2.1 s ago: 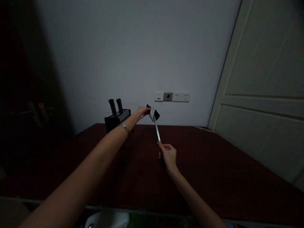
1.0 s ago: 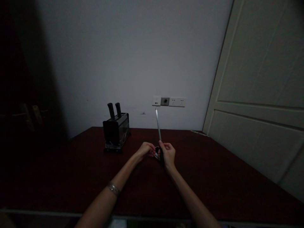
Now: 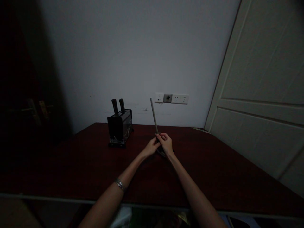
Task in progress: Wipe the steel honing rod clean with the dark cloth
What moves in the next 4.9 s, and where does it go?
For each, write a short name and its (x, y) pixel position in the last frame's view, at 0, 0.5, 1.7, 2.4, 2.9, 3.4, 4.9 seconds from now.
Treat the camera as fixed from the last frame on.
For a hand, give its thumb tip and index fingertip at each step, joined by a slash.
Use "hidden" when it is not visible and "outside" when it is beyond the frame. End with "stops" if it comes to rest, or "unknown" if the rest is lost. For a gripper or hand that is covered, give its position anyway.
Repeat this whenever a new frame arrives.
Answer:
steel honing rod with black handle: (156, 125) (158, 125) (152, 126) (158, 126) (162, 128) stops
dark cloth with white edge: (161, 151) (161, 151) (165, 141) (161, 142) (165, 142) (162, 142) (162, 142)
left hand: (163, 142)/(164, 138) (160, 142)/(159, 144) (155, 137)/(155, 140) (158, 140)/(158, 143) (161, 141)/(160, 145) (159, 140)/(159, 143) (158, 142)/(158, 143)
right hand: (157, 135)/(159, 136) (166, 135)/(165, 138) (168, 134)/(167, 135) (160, 137)/(157, 136) (167, 132)/(165, 136) (162, 136)/(159, 136) (162, 137)/(159, 138)

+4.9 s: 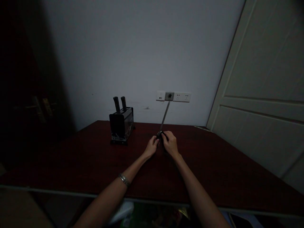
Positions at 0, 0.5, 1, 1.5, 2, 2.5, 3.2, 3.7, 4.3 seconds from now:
right hand: (163, 134)/(160, 136) (169, 130)/(167, 131) (162, 135)/(160, 135) (171, 130)/(167, 133) (168, 131)/(165, 132) (161, 136)/(158, 135) (171, 129)/(168, 133) (164, 132)/(162, 132) (161, 136)/(158, 137)

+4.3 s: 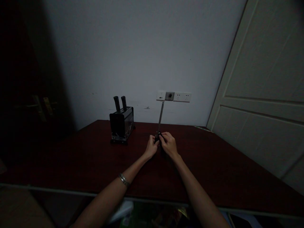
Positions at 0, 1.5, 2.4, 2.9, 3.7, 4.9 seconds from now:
right hand: (161, 136)/(158, 137) (161, 136)/(158, 137) (166, 133)/(163, 133) (159, 138)/(156, 137) (168, 132)/(166, 132) (160, 137)/(157, 138)

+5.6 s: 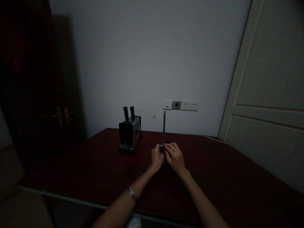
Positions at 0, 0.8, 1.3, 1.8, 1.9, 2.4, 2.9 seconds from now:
steel honing rod with black handle: (164, 134) (164, 134) (166, 133) (164, 132) (164, 131) (163, 125) (172, 110)
dark cloth with white edge: (166, 146) (173, 153) (172, 157) (172, 163) stops
left hand: (162, 150)/(164, 150) (166, 148)/(164, 147) (166, 148)/(165, 145) (166, 146)/(166, 143) (166, 146)/(166, 142) (168, 139)/(168, 137) (181, 121)/(181, 122)
right hand: (166, 150)/(161, 146) (176, 143)/(174, 144) (170, 150)/(168, 149) (165, 156)/(167, 144) (166, 153)/(168, 141) (163, 148)/(164, 144) (184, 121)/(186, 122)

